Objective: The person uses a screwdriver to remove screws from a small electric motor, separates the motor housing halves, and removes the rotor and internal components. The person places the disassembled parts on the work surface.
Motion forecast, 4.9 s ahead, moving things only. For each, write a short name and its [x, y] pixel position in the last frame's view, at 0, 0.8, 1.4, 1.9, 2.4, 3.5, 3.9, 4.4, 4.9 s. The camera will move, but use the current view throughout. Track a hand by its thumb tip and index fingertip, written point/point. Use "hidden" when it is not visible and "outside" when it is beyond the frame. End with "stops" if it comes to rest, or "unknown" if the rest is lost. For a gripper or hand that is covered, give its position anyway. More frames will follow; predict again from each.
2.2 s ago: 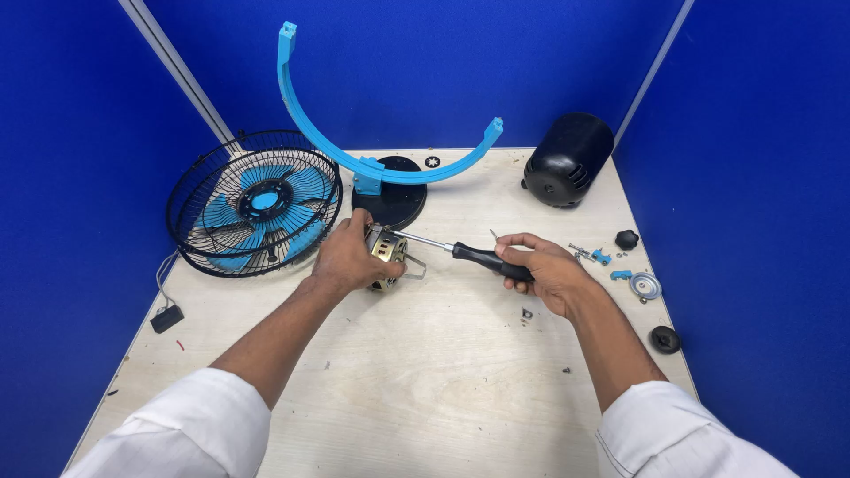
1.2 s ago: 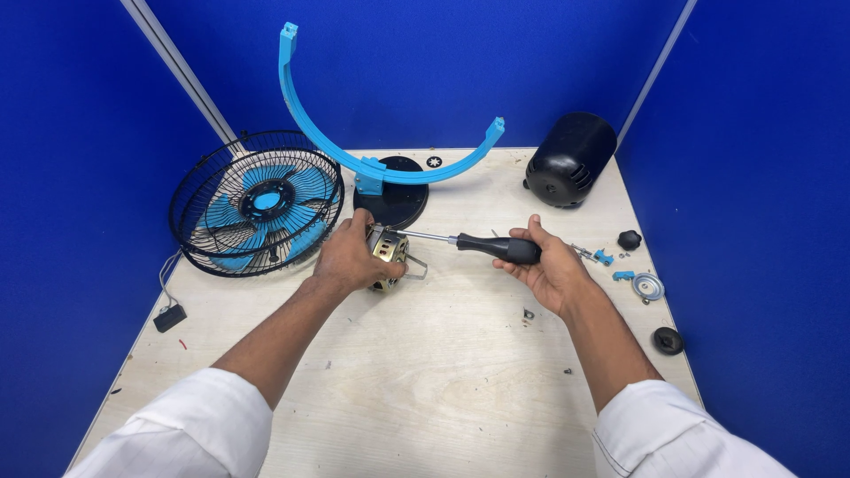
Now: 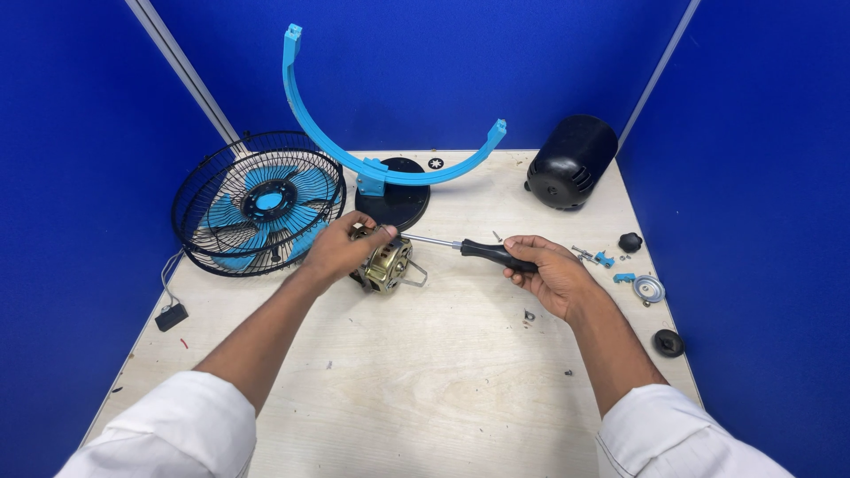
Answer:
black-handled screwdriver: [481, 251] [496, 260] [501, 262] [511, 266] [520, 269] [486, 274] stops
long metal screw: hidden hidden hidden [405, 244] [412, 243] [489, 266] [485, 269] [471, 248] [467, 247]
left hand: [393, 235]/[373, 231] [376, 228]/[380, 228] [367, 223]/[367, 228] [399, 236]/[407, 238] [399, 244]/[407, 245] [469, 267]/[470, 261] [477, 263]/[482, 259] [454, 252]/[463, 246] [452, 246]/[460, 240]
right hand: [507, 242]/[504, 246] [512, 249]/[508, 254] [515, 250]/[512, 254] [526, 253]/[523, 258] [539, 256]/[537, 262] [480, 276]/[474, 257] [490, 274]/[485, 267] [482, 250]/[478, 242] [475, 252]/[472, 245]

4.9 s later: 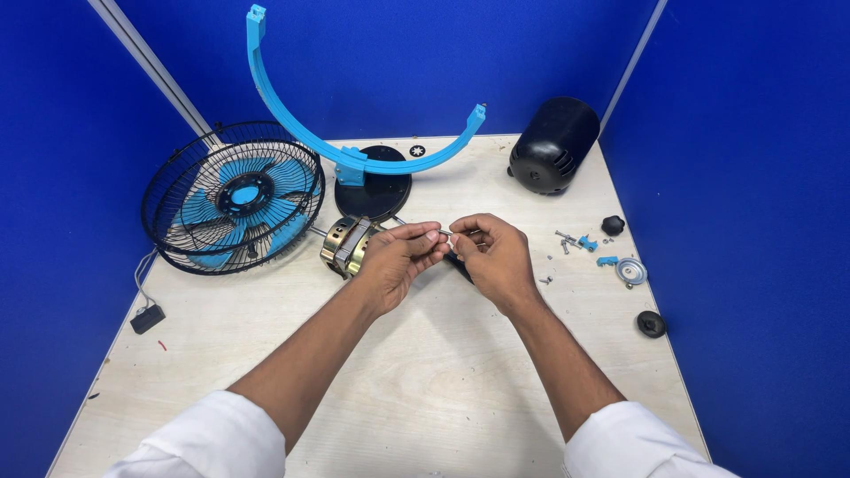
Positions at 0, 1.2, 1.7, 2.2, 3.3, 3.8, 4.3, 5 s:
left hand: [433, 234]/[441, 227] [439, 246]/[445, 235] stops
right hand: [456, 240]/[453, 233] [455, 244]/[449, 240] [456, 239]/[449, 237] [449, 240]/[446, 234] [449, 231]/[446, 260] [445, 241]/[440, 253] [442, 248]/[441, 251] [449, 231]/[442, 258]

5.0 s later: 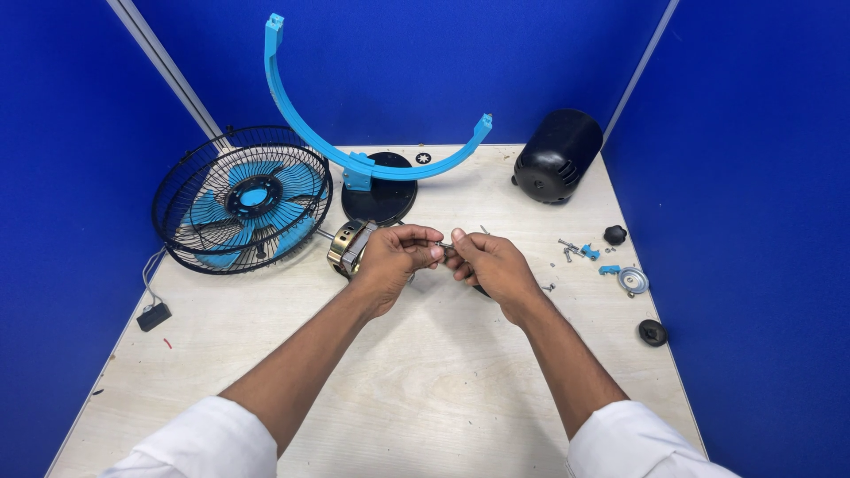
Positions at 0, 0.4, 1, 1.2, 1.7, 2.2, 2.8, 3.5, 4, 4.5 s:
brass-coloured motor end cover: [372, 256] [372, 256] [372, 256] [372, 256] [372, 256] [367, 258] [361, 261] [364, 258] [393, 256] [416, 244]
long metal screw: [445, 246] [444, 246] [445, 246] [447, 248] [511, 256] [510, 267] stops
left hand: [440, 254]/[442, 240] [438, 254]/[441, 240] [438, 253]/[441, 241] [440, 255]/[445, 242] [458, 277]/[465, 257] [422, 239]/[428, 222] [359, 257]/[341, 223] [356, 255]/[357, 223] [343, 229]/[343, 220] [362, 246]/[357, 225]
right hand: [456, 236]/[448, 263] [452, 239]/[449, 263] [451, 252]/[450, 244] [454, 243]/[450, 264] [511, 262]/[513, 262] [535, 251]/[540, 248] [344, 302]/[385, 227] [357, 296]/[389, 235] [387, 277]/[413, 234] [444, 249]/[427, 232]

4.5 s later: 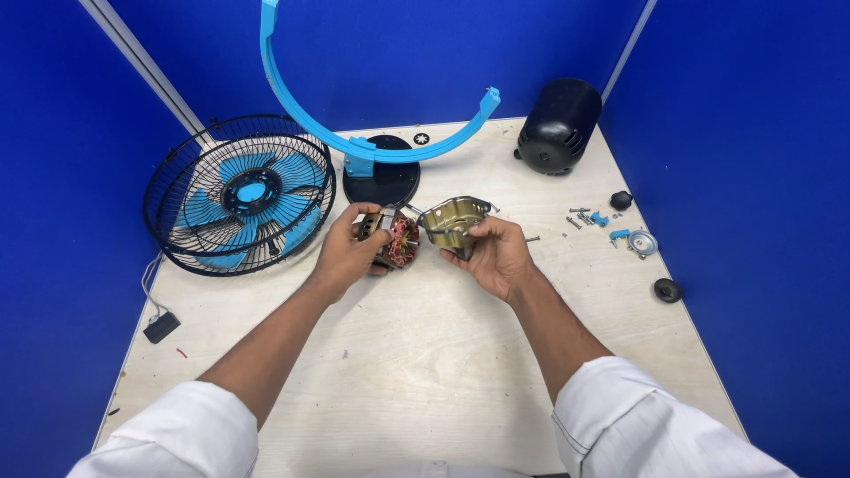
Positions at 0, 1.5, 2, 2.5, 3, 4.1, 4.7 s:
black-handled screwdriver: [413, 211] [481, 241] [490, 189] [507, 179] [497, 183] stops
brass-coloured motor end cover: [454, 223] [464, 265] [465, 249] [454, 249] stops
left hand: [389, 232]/[380, 211] [470, 288]/[446, 254] [473, 266]/[447, 230] [466, 264]/[443, 227] [470, 252]/[443, 221] stops
right hand: [475, 227]/[452, 212] [495, 262]/[501, 231] [496, 185]/[504, 179] [513, 161]/[530, 125] [502, 165]/[513, 129] stops

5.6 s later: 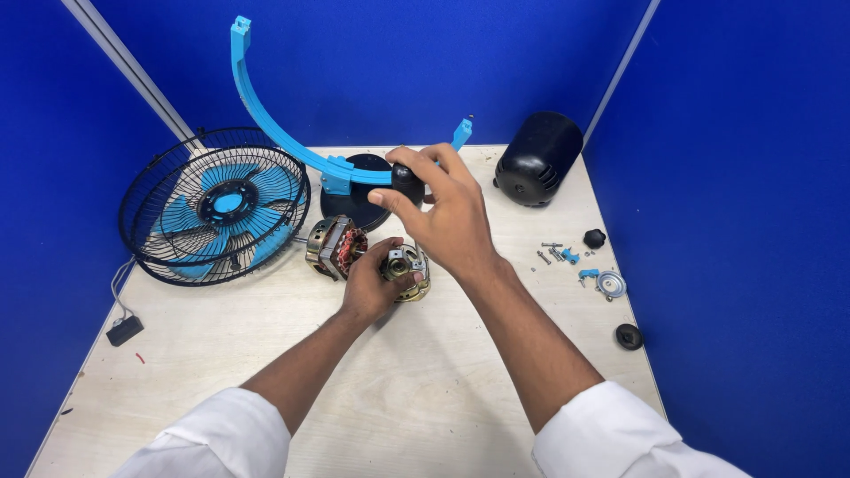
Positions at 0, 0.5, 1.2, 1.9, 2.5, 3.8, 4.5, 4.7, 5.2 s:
black-handled screwdriver: [412, 197] [414, 198] [429, 199] [421, 193] [420, 199] [425, 211] stops
right hand: [376, 198]/[389, 156] [382, 201]/[394, 158] [417, 190]/[418, 143] [397, 189]/[412, 147] [403, 187]/[408, 144] [403, 201]/[414, 162] [425, 198]/[418, 148] [411, 198]/[420, 154] [414, 194]/[419, 149]

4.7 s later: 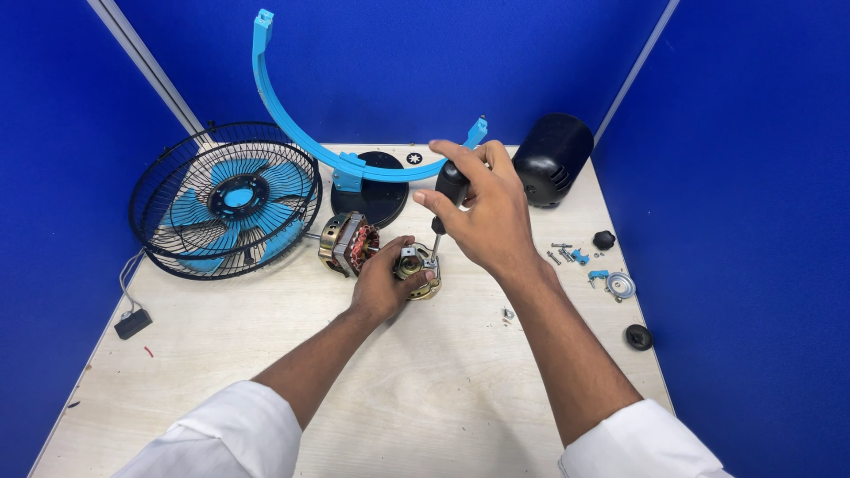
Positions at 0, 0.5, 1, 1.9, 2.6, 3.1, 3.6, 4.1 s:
left hand: [434, 277]/[411, 242] [435, 277]/[410, 240] [435, 277]/[410, 240] [433, 277]/[410, 240] [435, 278]/[410, 238] [435, 277]/[409, 239] [437, 266]/[423, 249] [433, 266]/[427, 256]
right hand: [428, 197]/[438, 153] [431, 193]/[437, 148] [443, 189]/[435, 134] [441, 187]/[439, 139] [420, 199]/[425, 162] [418, 197]/[432, 161] [414, 204]/[424, 162] [426, 199]/[434, 147]

